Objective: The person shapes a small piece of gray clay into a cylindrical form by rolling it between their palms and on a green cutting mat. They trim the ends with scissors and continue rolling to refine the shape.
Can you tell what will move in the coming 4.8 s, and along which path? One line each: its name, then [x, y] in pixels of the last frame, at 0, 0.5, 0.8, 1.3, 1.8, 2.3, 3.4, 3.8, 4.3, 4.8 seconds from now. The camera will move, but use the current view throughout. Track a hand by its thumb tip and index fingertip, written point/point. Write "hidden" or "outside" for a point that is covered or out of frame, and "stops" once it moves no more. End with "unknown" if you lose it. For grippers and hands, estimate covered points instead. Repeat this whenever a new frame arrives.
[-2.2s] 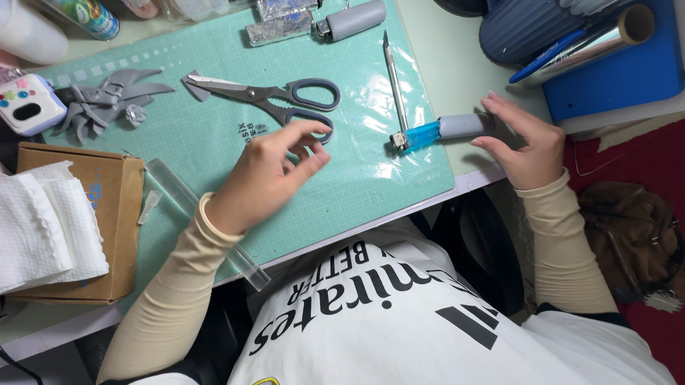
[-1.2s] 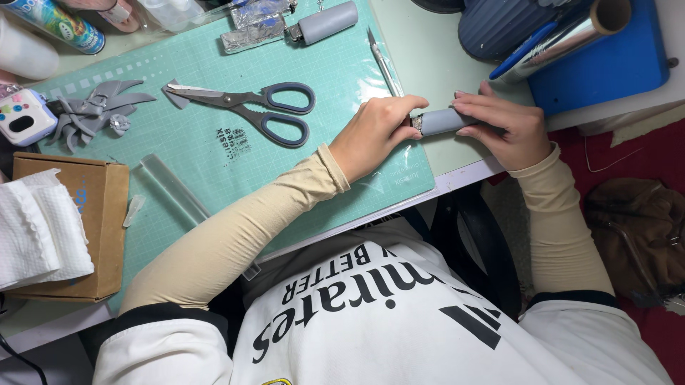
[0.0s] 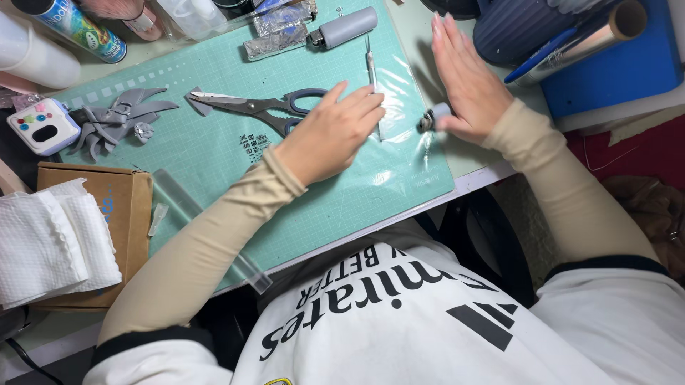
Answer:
gray clay sleeve: [441, 113] [466, 127] [469, 127] [452, 134] hidden hidden hidden [455, 140] [467, 120] [458, 121]
blue lighter: [426, 122] [431, 128] [434, 132] [439, 138] [432, 120] [427, 118] [428, 119] [436, 147] [441, 132] [442, 127]
left hand: [358, 131]/[379, 109] [434, 131]/[409, 97] [455, 154]/[430, 118] [438, 143]/[430, 102] [419, 116]/[406, 69] [389, 116]/[387, 72] [375, 26]/[407, 13] [383, 21]/[419, 15] [419, 21]/[436, 25] [387, 21]/[405, 9]
right hand: [433, 132]/[438, 33] [591, 121]/[539, 51] [584, 113]/[509, 58] [445, 151]/[429, 69] [441, 121]/[430, 35] [433, 109]/[430, 30] [430, 109]/[430, 17] [463, 170]/[460, 120] [468, 148]/[470, 87] [449, 151]/[445, 50]

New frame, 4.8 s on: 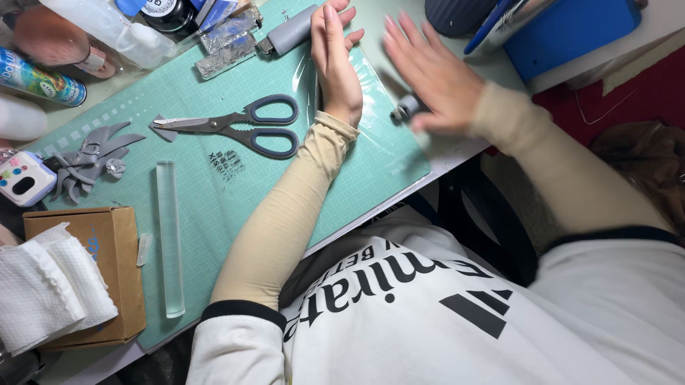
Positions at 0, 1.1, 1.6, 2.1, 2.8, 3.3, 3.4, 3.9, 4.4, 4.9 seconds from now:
gray clay sleeve: [412, 105] [445, 100] [436, 109] [434, 113] [511, 83] [485, 121] [494, 121] [498, 136] [520, 121] [533, 132]
blue lighter: [399, 113] [471, 76] [458, 92] hidden hidden hidden hidden hidden hidden hidden
left hand: [325, 16]/outside [345, 22]/[355, 11] [358, 25]/[348, 58] [355, 26]/[357, 38] [414, 65]/[440, 22] [491, 117]/[519, 87] [484, 118]/[531, 86] [523, 191]/[538, 148] [526, 146]/[549, 64] [550, 178]/[564, 78]
right hand: [407, 137]/[386, 35] [453, 92]/[457, 58] [460, 98]/[448, 86] [452, 100]/[439, 92] [559, 83]/[538, 62] [504, 144]/[480, 98] [510, 151]/[496, 104] [512, 161]/[505, 126] [506, 141]/[550, 127] [539, 155]/[549, 167]

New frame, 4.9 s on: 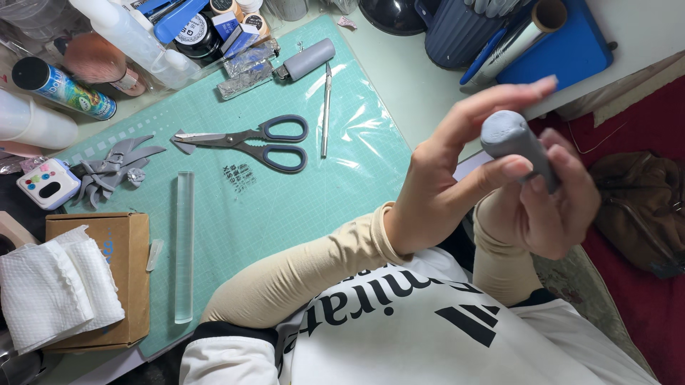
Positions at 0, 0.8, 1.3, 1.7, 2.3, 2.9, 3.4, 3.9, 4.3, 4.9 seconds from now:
gray clay sleeve: [516, 147] [429, 136] [418, 137] [408, 139] [442, 162] [440, 127] [435, 121] [437, 121] [431, 127] [409, 134]
left hand: [528, 181]/[537, 101] [387, 116]/[373, 68] [366, 102]/[363, 78] [357, 95]/[358, 76] [354, 93]/[356, 72] [423, 157]/[416, 92] [418, 157]/[414, 99] [415, 148]/[417, 108] [413, 146]/[413, 122] [359, 95]/[377, 94]
right hand: [524, 169]/[532, 178] [441, 142]/[423, 118] [379, 136]/[371, 67] [390, 169]/[396, 92] [452, 174]/[439, 142] [434, 137]/[445, 101] [460, 103]/[449, 84] [453, 113]/[445, 95] [442, 130]/[435, 75] [403, 159]/[387, 80]

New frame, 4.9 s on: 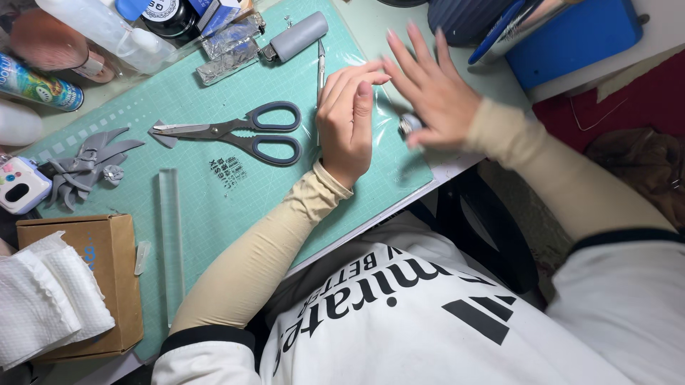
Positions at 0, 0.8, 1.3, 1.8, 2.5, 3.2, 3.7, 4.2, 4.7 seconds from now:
gray clay sleeve: [413, 123] hidden hidden [436, 144] hidden hidden [443, 101] stops
blue lighter: [406, 127] [397, 112] [392, 103] [414, 150] [418, 151] [403, 124] [471, 80] [463, 92] [462, 90]
left hand: [359, 83]/[379, 79] [336, 83]/[358, 80] [340, 85]/[362, 84] [342, 81]/[366, 79] [344, 80]/[368, 79] [344, 81]/[367, 81] [343, 83]/[366, 83] [347, 82]/[367, 80] [347, 81]/[366, 76]
right hand: [407, 151]/[388, 60] [383, 119]/[365, 26] [370, 98]/[361, 9] [446, 168]/[438, 85] [432, 194]/[409, 115] [411, 132]/[400, 105] [480, 82]/[461, 74] [455, 65]/[432, 34] [453, 64]/[451, 11]

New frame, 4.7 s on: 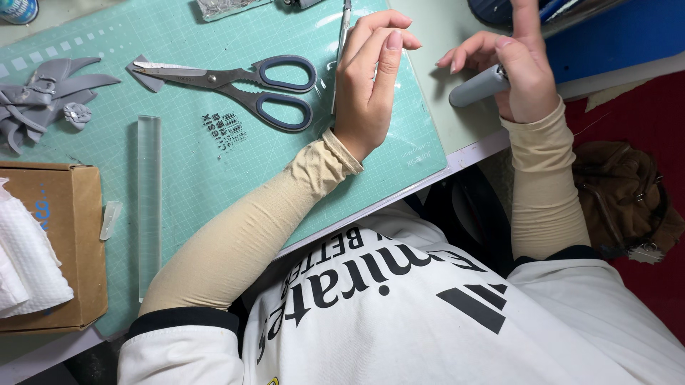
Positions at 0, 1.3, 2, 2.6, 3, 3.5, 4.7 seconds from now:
gray clay sleeve: [476, 88] [488, 88] [508, 82] [457, 95] [450, 77] [461, 100] [449, 105]
blue lighter: [502, 73] hidden [565, 72] [458, 43] [398, 62] hidden hidden
left hand: [392, 38]/[409, 36] [471, 122]/[480, 66] [463, 120]/[474, 72] [428, 58]/[443, 7] [420, 52]/[425, 27] [463, 124]/[464, 77] [463, 134]/[468, 69]
right hand: [499, 40]/outside [500, 94]/[468, 75] [515, 87]/[500, 65] [490, 85]/[453, 51] [461, 95]/[476, 61] [479, 89]/[505, 55] [448, 105]/[461, 93]

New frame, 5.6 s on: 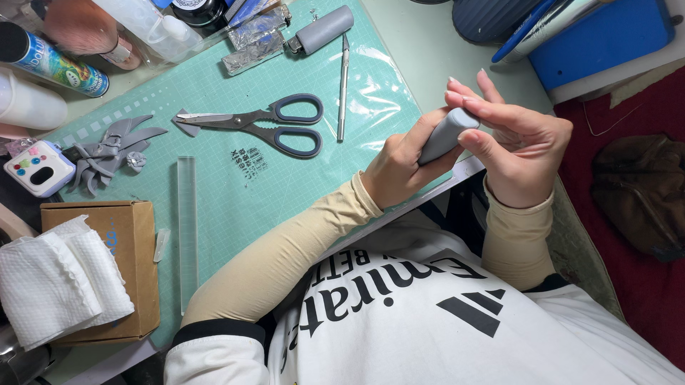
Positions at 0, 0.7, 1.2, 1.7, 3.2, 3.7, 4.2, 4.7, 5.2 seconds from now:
gray clay sleeve: [447, 135] [463, 166] [467, 162] [488, 129] [490, 120] [475, 109] [482, 116] [488, 122] [494, 128]
left hand: [457, 153]/[452, 104] [464, 189]/[464, 153] [466, 187]/[469, 150] [477, 171]/[473, 108] [410, 88]/[421, 85] [406, 88]/[418, 86] [397, 85]/[412, 84] [399, 85]/[414, 85] [403, 86]/[419, 87]
right hand: [458, 128]/[466, 105] [474, 176]/[498, 100] [476, 172]/[502, 84] [536, 123]/[498, 100] [457, 203]/[487, 117] [444, 175]/[468, 87] [425, 147]/[448, 60] [428, 151]/[452, 66] [491, 173]/[494, 125]

